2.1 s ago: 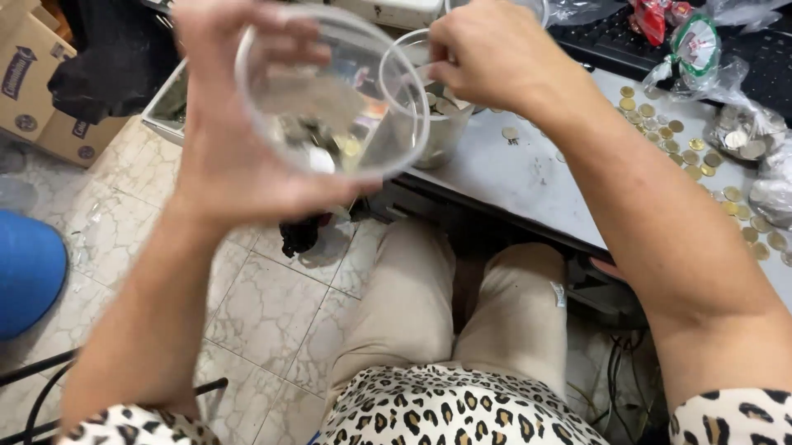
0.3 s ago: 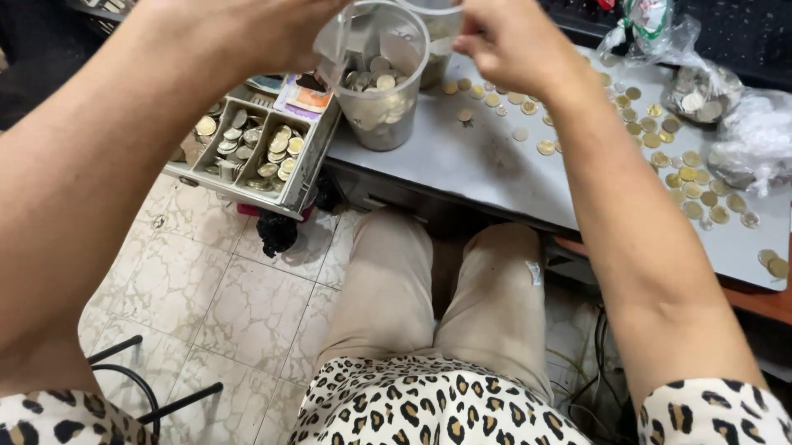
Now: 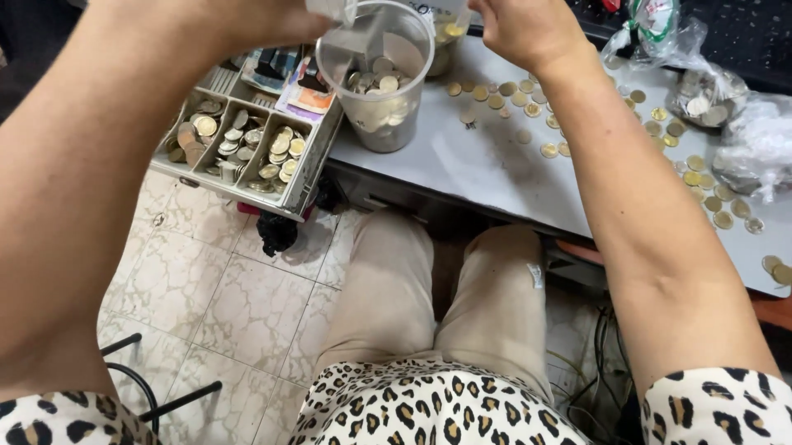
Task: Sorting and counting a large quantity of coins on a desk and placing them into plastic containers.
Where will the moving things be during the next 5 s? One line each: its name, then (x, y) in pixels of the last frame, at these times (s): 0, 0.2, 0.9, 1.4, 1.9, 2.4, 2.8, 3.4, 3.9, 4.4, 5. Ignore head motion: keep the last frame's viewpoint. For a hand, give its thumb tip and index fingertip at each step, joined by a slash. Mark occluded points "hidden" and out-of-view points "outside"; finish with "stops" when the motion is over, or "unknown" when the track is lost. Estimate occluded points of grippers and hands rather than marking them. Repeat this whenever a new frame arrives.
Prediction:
empty clear plastic container: hidden hidden (515, 27) (515, 37) (515, 46) (515, 57) stops
labeled plastic container of gold coins: (443, 37) (444, 33) (448, 18) stops
black marker pen: hidden hidden hidden (565, 36) (680, 76) (634, 125) (638, 152) (578, 152) (569, 151) (574, 152) (570, 197)
black marker cap: hidden hidden hidden hidden (627, 66) (564, 135) (482, 162) (492, 181) (494, 182) (495, 182) (493, 171)

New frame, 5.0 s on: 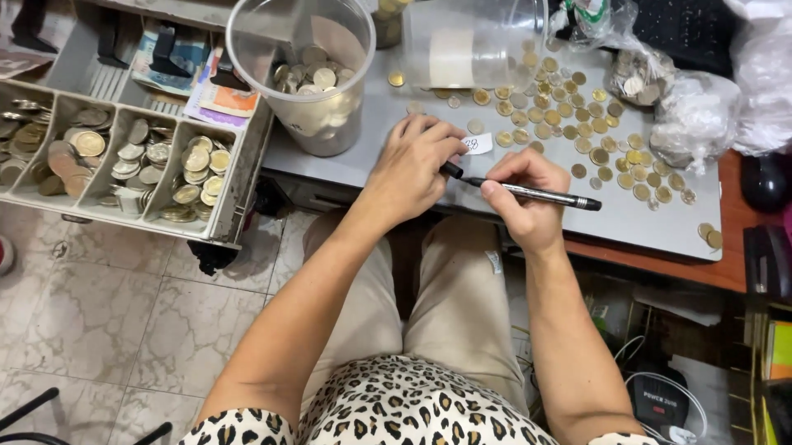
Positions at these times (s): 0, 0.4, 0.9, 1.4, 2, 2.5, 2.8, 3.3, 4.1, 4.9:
empty clear plastic container: (474, 44) (474, 44) (474, 44) (476, 41) (695, 21) outside outside (652, 16) (478, 4) (478, 4)
black marker pen: (535, 193) (494, 183) (522, 153) (569, 48) outside outside outside outside hidden (757, 172)
black marker cap: (452, 169) (452, 166) (465, 157) hidden hidden hidden hidden hidden hidden hidden
small white paper slip: (478, 145) (478, 145) (476, 142) (467, 209) (331, 90) stops
spread of loose gold coins: (575, 121) (575, 121) (575, 121) (575, 121) (575, 121) (573, 118) (582, 118) (589, 136) (573, 116) (581, 118)
left hand: (441, 163)/(460, 161) (436, 175)/(456, 162) (453, 171)/(466, 150) (449, 206)/(447, 212) (354, 33)/(353, 23) (484, 140)/(442, 71) (539, 159)/(508, 79) (553, 113)/(528, 67) (506, 134)/(504, 104) (519, 179)/(506, 104)
right hand: (483, 179)/(493, 177) (447, 176)/(455, 161) (488, 147)/(491, 144) (526, 50)/(541, 44) (779, 12)/outside outside outside (716, 18)/(726, 7) outside/(724, 20) (749, 206)/(754, 184)

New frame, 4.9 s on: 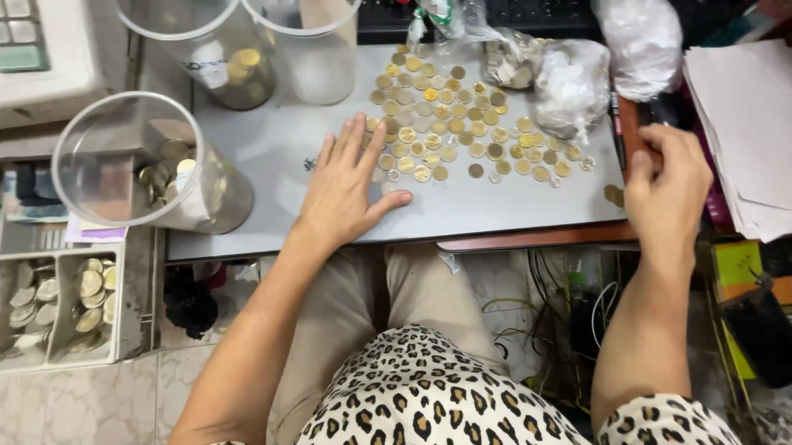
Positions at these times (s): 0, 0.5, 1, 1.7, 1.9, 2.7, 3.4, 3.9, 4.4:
spread of loose gold coins: (452, 121) (447, 123) (447, 123) (454, 120) (450, 117) (444, 101) (435, 99) (400, 99) (405, 104)
left hand: (413, 194)/(382, 126) (419, 191)/(379, 122) (394, 213)/(380, 184) (456, 251)/(438, 175) (462, 235)/(442, 162) (433, 197)/(396, 133) (449, 216)/(423, 146) (455, 222)/(418, 142) (429, 201)/(396, 131)
right hand: (638, 156)/(636, 135) (487, 226)/(502, 192) (414, 236)/(414, 202) (515, 210)/(546, 173) (466, 212)/(498, 167) (411, 190)/(418, 146) (444, 180)/(456, 138) (444, 194)/(439, 168) (418, 192)/(400, 161)

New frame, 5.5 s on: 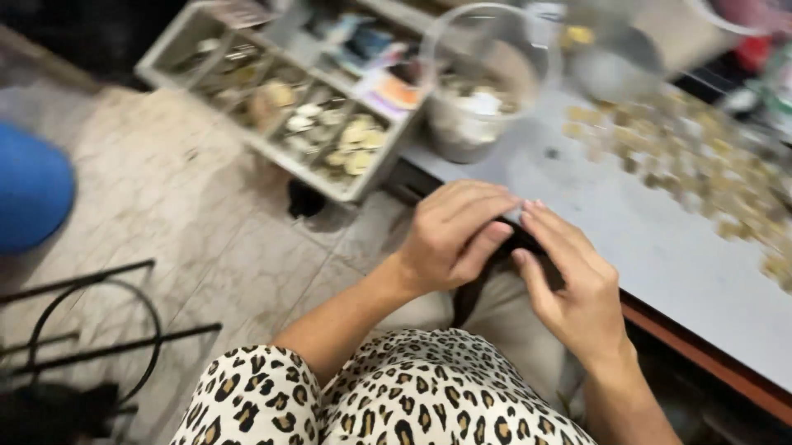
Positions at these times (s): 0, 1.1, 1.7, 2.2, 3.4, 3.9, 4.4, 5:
small stack of silver coins: hidden hidden (279, 184) (486, 221) (631, 207) (628, 209) (619, 207) (676, 210)
handful of silver coins: (313, 124) (313, 124) (313, 124) (313, 124) (285, 170) (290, 167) (293, 140) (347, 141)
left hand: (508, 234)/(516, 203) (200, 140)/(247, 119) (216, 138)/(257, 123) (301, 189)/(311, 133) (309, 176)/(301, 168) (320, 160)/(302, 171) (326, 134)/(296, 148) (380, 78)/(358, 116)
right hand: (514, 250)/(518, 214) (288, 183)/(293, 170) (292, 198)/(283, 179) (497, 231)/(507, 210) (601, 209)/(610, 197) (607, 208)/(613, 197) (607, 207)/(613, 196) (642, 208)/(651, 196)

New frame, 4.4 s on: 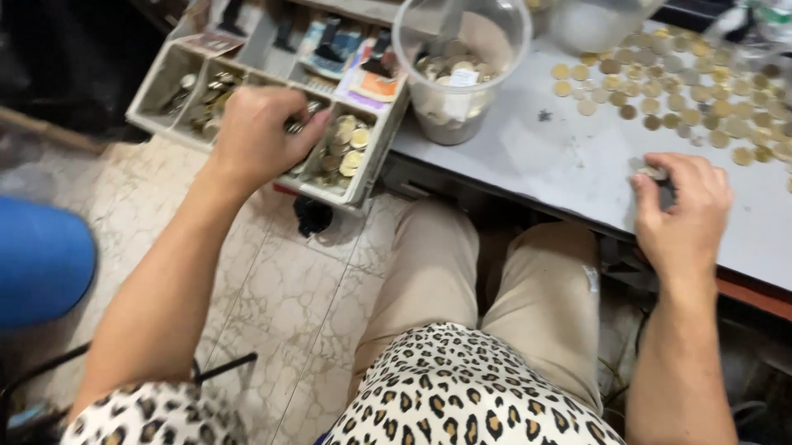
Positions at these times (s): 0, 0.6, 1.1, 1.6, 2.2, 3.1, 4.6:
small stack of silver coins: (652, 174) (709, 173) (742, 171) (751, 160) (757, 162) (766, 165) (766, 165)
handful of silver coins: (295, 121) (344, 117) (663, 158) (672, 161) stops
large handful of silver coins: hidden hidden (313, 131) (313, 131) (313, 131) (294, 150) (275, 135)
left hand: (328, 113)/(298, 130) (374, 43)/(352, 88) (694, 154)/(676, 159) (692, 109)/(692, 122) (287, 174)/(307, 118) (332, 193)/(299, 157) (248, 61)/(242, 107)
right hand: (639, 176)/(646, 162) (681, 175)/(691, 161) (699, 174)/(712, 153) (719, 164)/(730, 137) (712, 157)/(718, 136) unknown

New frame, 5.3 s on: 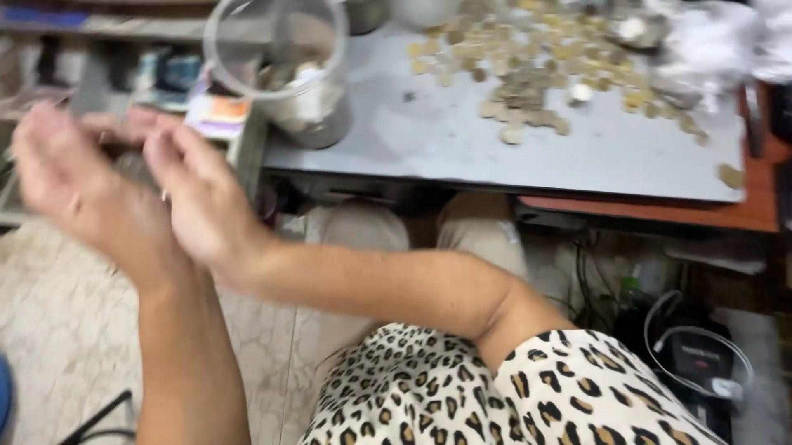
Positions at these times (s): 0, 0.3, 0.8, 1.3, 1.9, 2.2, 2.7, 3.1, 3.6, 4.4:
large handful of silver coins: (136, 167) (376, 131) (498, 75) (492, 73) (467, 87) (469, 81) stops
left hand: (76, 127)/(90, 116) (332, 93)/(340, 93) (479, 27)/(484, 46) (464, 16)/(472, 30) (463, 147)/(441, 101) (378, 186)/(372, 149) outside outside outside outside
right hand: (158, 137)/(136, 124) (387, 118)/(364, 97) (512, 52)/(497, 27) (541, 57)/(519, 42) (513, 99)/(486, 100) (399, 173)/(368, 159) (102, 265)/(131, 174) (109, 254)/(151, 184) (103, 253)/(153, 202) (46, 237)/(109, 213)

